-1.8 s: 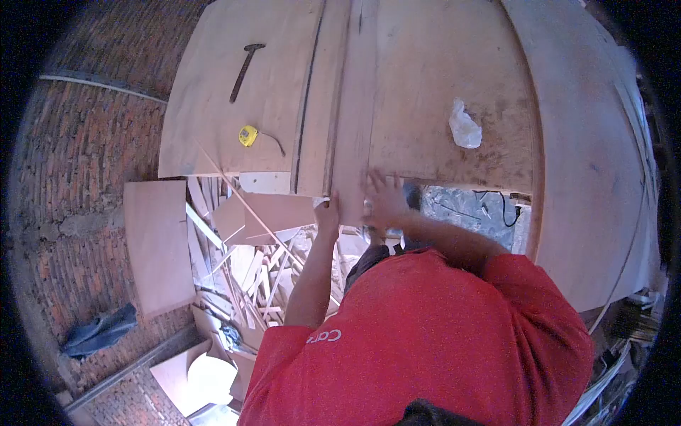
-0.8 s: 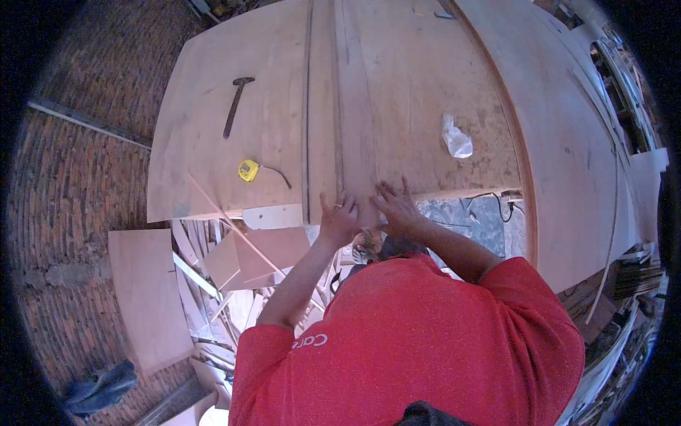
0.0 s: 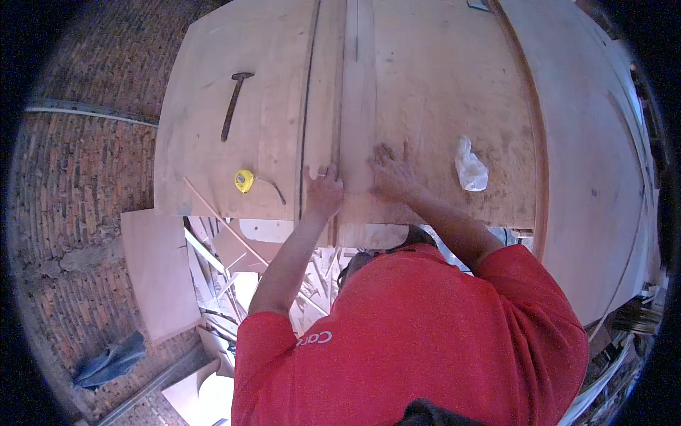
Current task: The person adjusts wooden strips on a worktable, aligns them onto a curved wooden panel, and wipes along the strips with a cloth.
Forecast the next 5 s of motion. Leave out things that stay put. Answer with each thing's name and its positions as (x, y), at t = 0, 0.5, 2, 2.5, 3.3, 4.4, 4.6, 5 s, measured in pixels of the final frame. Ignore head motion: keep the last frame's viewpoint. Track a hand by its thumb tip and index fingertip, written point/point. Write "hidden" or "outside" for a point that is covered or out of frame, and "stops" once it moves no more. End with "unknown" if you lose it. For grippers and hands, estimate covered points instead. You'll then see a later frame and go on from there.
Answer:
long plywood strip: (361, 64) (361, 47) (363, 25) (363, 14) (364, 10) (366, 8) stops
left hand: (338, 186)/(337, 182) (340, 152)/(336, 153) (343, 95)/(341, 97) (343, 74)/(341, 77) (342, 60)/(341, 62) (343, 60)/(342, 63) (342, 58)/(342, 60) (343, 53)/(341, 56)
right hand: (375, 189)/(373, 159) (375, 153)/(373, 124) (377, 99)/(378, 88) (375, 78)/(377, 67) (376, 62)/(376, 54) stops

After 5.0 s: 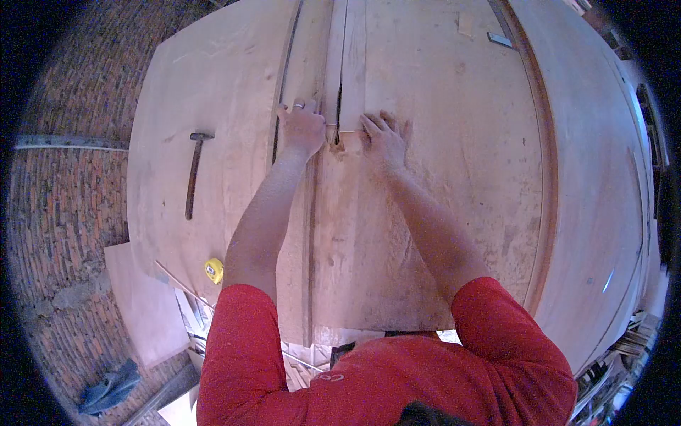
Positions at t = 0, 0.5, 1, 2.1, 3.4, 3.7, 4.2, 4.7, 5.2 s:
long plywood strip: (355, 45) (355, 44) (355, 13) (400, 62) (405, 56) (413, 61) (412, 50) (412, 78) (367, 298)
narrow pale plywood strip: (334, 45) (335, 44) (335, 14) (336, 40) (340, 24) (346, 26) outside (195, 147) (231, 298)
left hand: (318, 121)/(316, 122) (318, 122)/(316, 123) (317, 114)/(315, 111) (319, 121)/(319, 122) (339, 34)/(324, 28) (353, 42)/(336, 31) (312, 14)/(296, 10) (197, 240)/(189, 232) (307, 340)/(314, 331)
right hand: (361, 132)/(364, 117) (362, 131)/(365, 116) (370, 122)/(373, 112) (440, 185)/(433, 179) (439, 186)/(433, 182) (440, 185)/(434, 181) (440, 186)/(433, 183) (450, 230)/(445, 222) (376, 394)/(367, 381)

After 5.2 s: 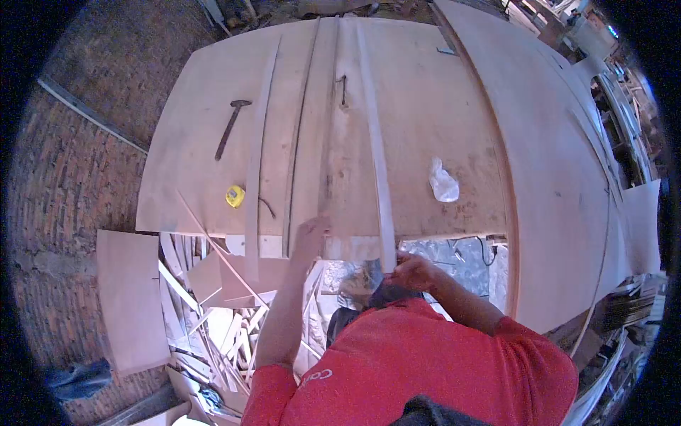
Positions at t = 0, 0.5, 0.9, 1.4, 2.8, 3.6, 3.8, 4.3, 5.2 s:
long plywood strip: (376, 133) (387, 162) (368, 184) (359, 261) (334, 265) (335, 222) (334, 213) (339, 192) (336, 215)
left hand: (324, 220)/(329, 221) (395, 228)/(383, 220) (379, 258)/(355, 240) (344, 383)/(346, 383) (328, 391)/(332, 402) (329, 355)/(329, 371) (323, 341)/(324, 356) (332, 307)/(330, 326) (331, 331)/(332, 335)
right hand: (397, 269)/(385, 258) (406, 270)/(397, 268) (402, 205)/(398, 204) (361, 251)/(362, 235) (340, 283)/(348, 246) (337, 234)/(338, 209) (344, 221)/(334, 204) (345, 224)/(344, 199) (337, 268)/(341, 236)

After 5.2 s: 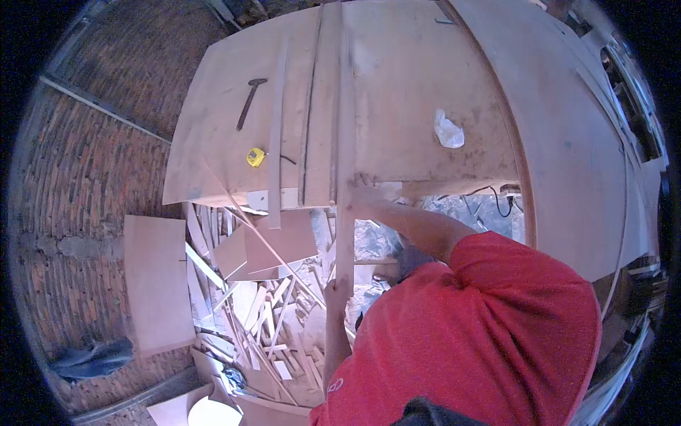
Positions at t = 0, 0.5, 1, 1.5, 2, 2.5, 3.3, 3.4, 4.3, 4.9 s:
long plywood strip: (346, 160) (346, 145) (347, 126) (348, 106) (347, 97) (350, 92) (349, 79) (350, 79) (346, 62) (341, 50)
left hand: (345, 276)/(346, 283) (342, 272)/(345, 284) (340, 241)/(343, 252) (342, 206)/(345, 219) (341, 201)/(329, 208) (346, 219)/(345, 197) (346, 195)/(346, 181) (346, 192)/(345, 180) (344, 149)/(344, 142) (339, 143)/(342, 129)
right hand: (349, 208)/(352, 179) (350, 202)/(351, 174) (351, 170)/(354, 145) (354, 159)/(354, 136) (357, 188)/(354, 162) (357, 184)/(355, 159) (355, 167)/(354, 145) (354, 165)/(353, 143) (352, 127)/(352, 110) (348, 142)/(353, 142)

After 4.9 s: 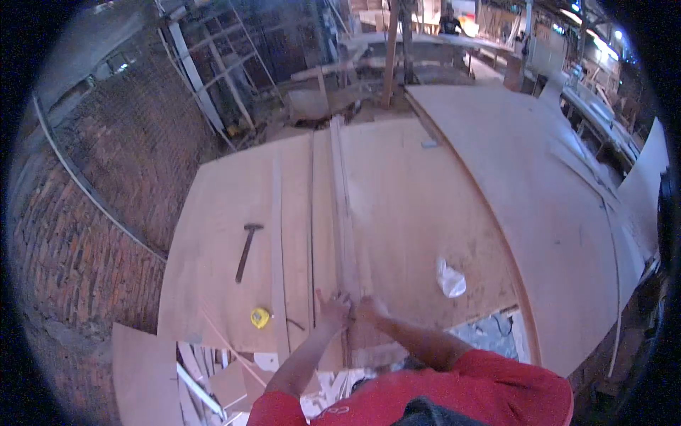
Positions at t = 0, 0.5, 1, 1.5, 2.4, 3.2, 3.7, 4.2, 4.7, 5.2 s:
long plywood strip: (343, 208) (345, 209) (353, 199) (350, 200) (346, 373) (369, 406) (366, 379) (358, 364) (357, 339) (356, 325)
left hand: (348, 310)/(349, 294) (352, 310)/(353, 302) (357, 308)/(351, 290) (292, 327)/(268, 310) (350, 425)/(345, 422) outside outside outside outside (369, 415)/(365, 416)
right hand: (356, 309)/(360, 306) (360, 309)/(362, 303) (350, 280)/(347, 281) (435, 300)/(423, 283) (399, 383)/(384, 378) (363, 368)/(362, 369) (368, 373)/(371, 361) (361, 367)/(366, 350) (359, 341)/(363, 320) (357, 308)/(362, 291)

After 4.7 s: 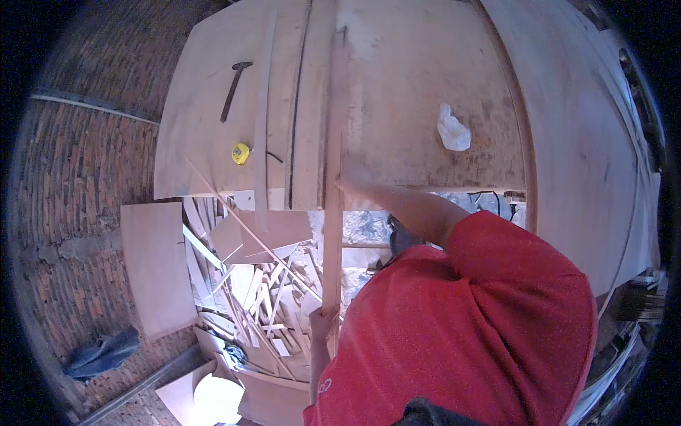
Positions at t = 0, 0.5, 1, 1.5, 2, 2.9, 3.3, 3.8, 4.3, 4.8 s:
long plywood strip: (335, 176) (336, 159) (335, 167) (335, 171) (335, 159) (336, 130) (336, 128) (320, 136) (270, 161) (260, 291)
thin wood offcut: hidden hidden hidden hidden hidden hidden hidden hidden (333, 208) (310, 370)
left hand: (337, 305)/(336, 310) (339, 269)/(335, 270) (337, 308)/(335, 310) (338, 305)/(338, 309) (337, 295)/(335, 297) (338, 251)/(334, 256) (339, 246)/(337, 251) (326, 266)/(320, 276) (274, 244)/(248, 235) (286, 341)/(282, 340)
right hand: (337, 178)/(346, 155) (338, 139)/(347, 122) (338, 137)/(348, 117) (339, 214)/(349, 187) (337, 190)/(345, 159) (342, 142)/(348, 116) (342, 143)/(340, 114) (321, 128)/(327, 114) (330, 164)/(342, 141) (268, 298)/(262, 275)

